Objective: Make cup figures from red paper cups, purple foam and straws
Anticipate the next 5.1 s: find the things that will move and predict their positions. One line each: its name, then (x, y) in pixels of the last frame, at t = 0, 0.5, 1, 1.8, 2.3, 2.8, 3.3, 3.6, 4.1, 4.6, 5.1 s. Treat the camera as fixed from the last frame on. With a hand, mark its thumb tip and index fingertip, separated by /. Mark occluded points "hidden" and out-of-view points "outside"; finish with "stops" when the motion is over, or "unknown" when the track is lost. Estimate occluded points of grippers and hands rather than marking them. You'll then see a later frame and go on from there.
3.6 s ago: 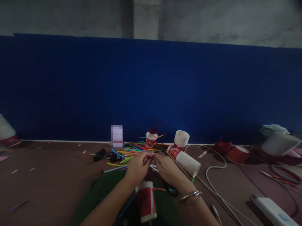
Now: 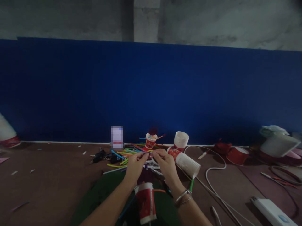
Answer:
red paper cup figure with purple foam rabbit head: (146, 202) (146, 202) (146, 202) (146, 202) (146, 202) (148, 203) (148, 202) (148, 201) (148, 200) (148, 190) (146, 185)
short pink straw piece: (148, 153) (148, 153) (149, 153) (146, 157) (142, 158) (145, 158) (145, 157) (145, 157) (146, 158) hidden hidden
left hand: (149, 154)/(151, 155) (148, 153)/(150, 155) (148, 154)/(150, 156) (144, 159)/(145, 162) (138, 163)/(136, 151) (142, 172)/(143, 153) (143, 172)/(145, 153) (143, 171)/(144, 154) (143, 170)/(145, 156) (145, 161)/(143, 150) (148, 162)/(146, 162)
right hand: (153, 152)/(152, 153) (153, 155)/(149, 155) (153, 156)/(149, 157) (155, 164)/(147, 155) (150, 163)/(148, 160) (149, 163)/(149, 164) (148, 164)/(149, 165) (147, 164)/(149, 164) (147, 165)/(148, 159) (145, 167)/(146, 169) (146, 162)/(147, 167)

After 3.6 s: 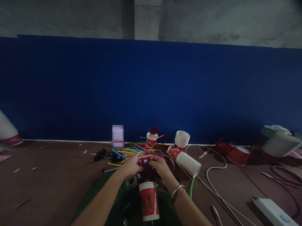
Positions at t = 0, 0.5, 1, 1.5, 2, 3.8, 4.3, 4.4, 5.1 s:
red paper cup figure with purple foam rabbit head: (149, 199) (148, 198) (149, 189) (147, 184) (141, 177) (129, 194) (134, 201) (137, 194) (135, 186)
small white glue tube: hidden hidden hidden hidden hidden hidden (156, 149) (157, 150) (153, 156)
left hand: (143, 170)/(145, 152) (144, 169)/(146, 155) (145, 160)/(144, 149) (149, 161)/(146, 161) (143, 155)/(142, 153) (140, 162)/(141, 165) (148, 174)/(149, 171) (146, 167)/(147, 165) (141, 160)/(142, 159)
right hand: (148, 163)/(150, 163) (147, 163)/(149, 158) (146, 166)/(146, 168) (146, 161)/(148, 166) (154, 154)/(151, 160) (139, 177)/(136, 170) (156, 150)/(155, 146) (155, 150)/(154, 147) (151, 157)/(149, 153)

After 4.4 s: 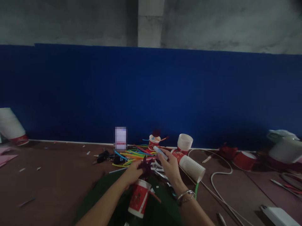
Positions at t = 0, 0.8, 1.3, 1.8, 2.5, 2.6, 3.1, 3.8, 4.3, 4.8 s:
red paper cup figure with purple foam rabbit head: (140, 196) (138, 189) (132, 178) (135, 179) (143, 185) stops
small white glue tube: (160, 153) (155, 158) (152, 168) hidden hidden hidden (153, 159) (150, 158) (149, 158) (159, 155)
short pink straw piece: hidden hidden hidden hidden (151, 158) (147, 160) (147, 161) (146, 162) (146, 161) (140, 157)
left hand: (148, 170)/(149, 168) (143, 163)/(145, 161) (135, 155)/(135, 155) (136, 159)/(134, 155) (147, 166)/(149, 158) (145, 164)/(147, 158) (149, 164)/(151, 156) (147, 166)/(149, 164) (147, 164)/(149, 164) (141, 154)/(141, 158)
right hand: (158, 153)/(157, 150) (154, 160)/(152, 156) (154, 173)/(151, 170) unknown

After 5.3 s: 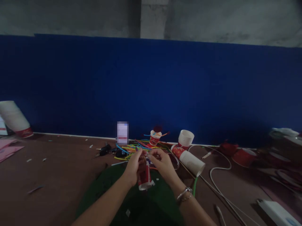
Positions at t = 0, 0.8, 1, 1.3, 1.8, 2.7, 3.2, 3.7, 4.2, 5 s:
left hand: (144, 147)/(146, 154) (146, 149)/(152, 151) (147, 151)/(154, 153) (146, 148)/(156, 154) (149, 151)/(150, 154) (148, 155)/(148, 158) (147, 156)/(149, 159) (147, 156)/(148, 159) (147, 156)/(149, 160) (147, 161)/(150, 162)
right hand: (150, 154)/(150, 156) (146, 163)/(144, 165) (147, 163)/(144, 165) (146, 163)/(145, 160) (149, 158)/(149, 160) (153, 152)/(152, 153) (152, 155)/(148, 158) (151, 156)/(147, 159) (152, 157)/(149, 159) (151, 153)/(152, 161)

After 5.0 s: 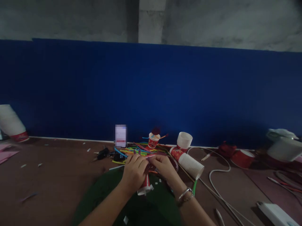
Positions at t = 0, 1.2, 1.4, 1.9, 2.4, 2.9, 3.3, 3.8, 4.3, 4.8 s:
red paper cup figure with purple foam rabbit head: (145, 183) (146, 188) (145, 186) (146, 186) (147, 187) (147, 189) (152, 182) (154, 163) (148, 161) (149, 163)
left hand: (146, 164)/(149, 165) (145, 159)/(146, 163) (145, 159)/(146, 163) (145, 160)/(145, 164) (146, 161)/(145, 165) (146, 161)/(147, 167) (143, 157)/(140, 167) (153, 162)/(161, 169) (153, 167)/(147, 158) (154, 170)/(148, 158)
right hand: (149, 157)/(151, 164) (147, 164)/(150, 168) (145, 165)/(147, 167) (148, 166)/(147, 169) (147, 166)/(148, 171) (148, 164)/(151, 172) (153, 158)/(155, 165) (165, 148)/(164, 153) (160, 150)/(161, 158) (157, 151)/(155, 150)

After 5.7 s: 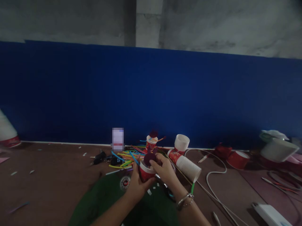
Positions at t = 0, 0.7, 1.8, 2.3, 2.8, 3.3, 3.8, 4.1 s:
red paper cup figure with purple foam rabbit head: (147, 171) (141, 169) (137, 167) stops
left hand: (156, 177)/(144, 156) (146, 166)/(134, 154) (142, 164)/(129, 154) stops
right hand: (151, 161)/(151, 161) (152, 159)/(152, 151) (159, 155)/(158, 152) (154, 158)/(153, 156) (155, 156)/(153, 153) stops

